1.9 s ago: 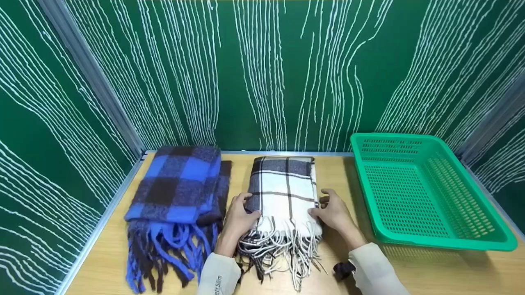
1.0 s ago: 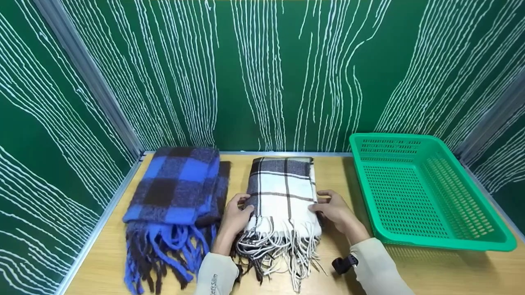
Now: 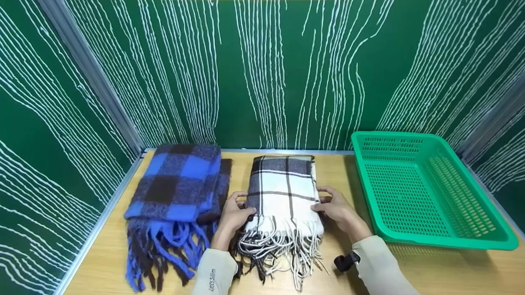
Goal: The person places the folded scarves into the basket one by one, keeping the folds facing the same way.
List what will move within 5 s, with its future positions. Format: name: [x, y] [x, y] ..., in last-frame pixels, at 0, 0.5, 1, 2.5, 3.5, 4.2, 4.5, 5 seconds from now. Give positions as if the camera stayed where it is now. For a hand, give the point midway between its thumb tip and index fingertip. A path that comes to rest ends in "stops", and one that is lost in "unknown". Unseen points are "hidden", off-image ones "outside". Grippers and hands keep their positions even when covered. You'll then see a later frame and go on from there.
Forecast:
white plaid fringed scarf: [283, 204] [283, 205] [284, 206] [286, 208] [296, 207] [304, 204] [308, 201] [318, 195]
left hand: [263, 201] [262, 202] [261, 202] [266, 203] [274, 200] [279, 195] [282, 192] [289, 188]
right hand: [323, 198] [324, 198] [324, 198] [326, 197] [338, 192] [347, 187] [352, 184] [364, 178]

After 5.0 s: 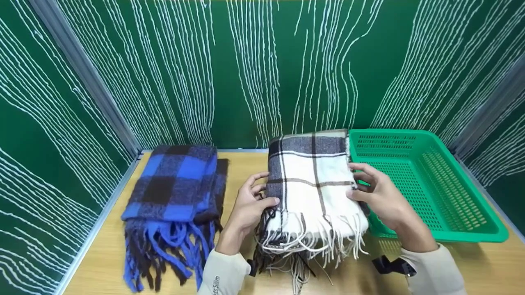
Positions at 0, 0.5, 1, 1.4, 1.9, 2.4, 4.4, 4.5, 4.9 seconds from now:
white plaid fringed scarf: [313, 193] [322, 188] [334, 185] [344, 184] [365, 184] [388, 185] [455, 168] [449, 168] [433, 169]
left hand: [284, 185] [290, 181] [299, 178] [306, 177] [321, 178] [340, 180] [394, 168] [392, 169] [390, 174]
right hand: [357, 174] [369, 170] [384, 168] [395, 170] [420, 172] [448, 176] unknown

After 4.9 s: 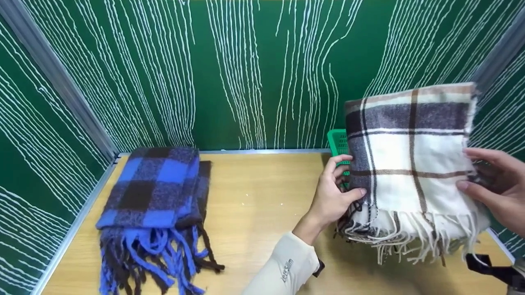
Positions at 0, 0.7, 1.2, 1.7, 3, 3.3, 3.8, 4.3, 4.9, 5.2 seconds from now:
white plaid fringed scarf: [410, 168] [394, 188] [383, 191] stops
left hand: [370, 172] [374, 190] [387, 216] [391, 224] [274, 196] [256, 196] [234, 197] [210, 196] [168, 195] [155, 197]
right hand: [470, 165] [440, 171] [409, 194] [392, 207] [356, 189] [336, 195] [312, 205] [299, 207] [286, 214] [283, 213]

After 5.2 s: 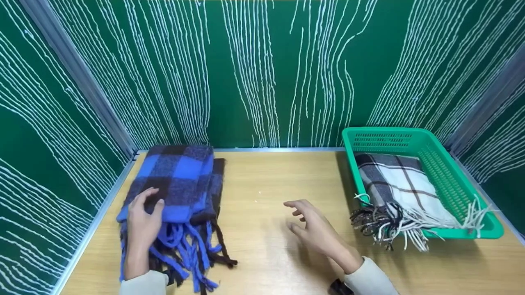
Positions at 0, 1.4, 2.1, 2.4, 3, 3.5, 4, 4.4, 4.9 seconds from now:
blue and black checked scarf: [169, 204] [174, 203] [177, 206] [178, 206] [180, 208] [186, 209] [192, 211] [197, 213] [204, 215]
left hand: [172, 193] [154, 204] [150, 206] [152, 208] [155, 211] [161, 212] [168, 213] [173, 214] [179, 215]
right hand: [296, 212] [281, 210] [278, 206] [277, 205] stops

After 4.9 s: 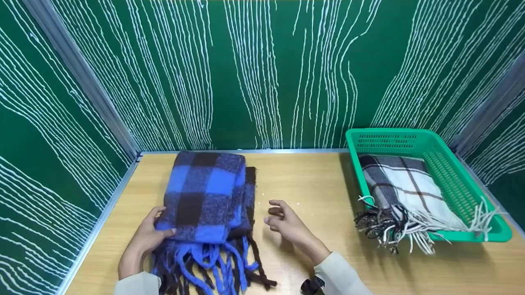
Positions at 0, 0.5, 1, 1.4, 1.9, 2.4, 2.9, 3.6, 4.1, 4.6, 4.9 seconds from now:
blue and black checked scarf: [207, 217] [211, 219] [215, 222] [217, 223] [220, 224] [220, 223] [224, 224] [226, 224] [228, 226] [232, 226] [235, 225]
left hand: [182, 217] [186, 218] [190, 220] [193, 221] [195, 221] [196, 221] [195, 215] [197, 211] [201, 211] [206, 212] [209, 212]

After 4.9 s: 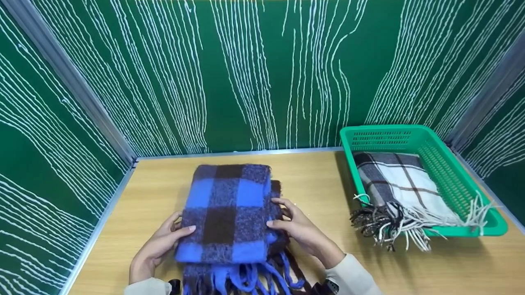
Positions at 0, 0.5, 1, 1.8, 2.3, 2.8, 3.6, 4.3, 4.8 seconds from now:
blue and black checked scarf: [231, 229] [237, 227] [244, 225] [256, 221] [264, 218] [271, 213] [294, 203] [313, 200] [328, 197]
left hand: [205, 216] [210, 217] [217, 216] [227, 211] [233, 208] [241, 204] [260, 199] [275, 194] [286, 193]
right hand: [280, 209] [287, 207] [294, 207] [308, 202] [318, 198] [327, 193] [354, 183] [377, 178] [395, 174]

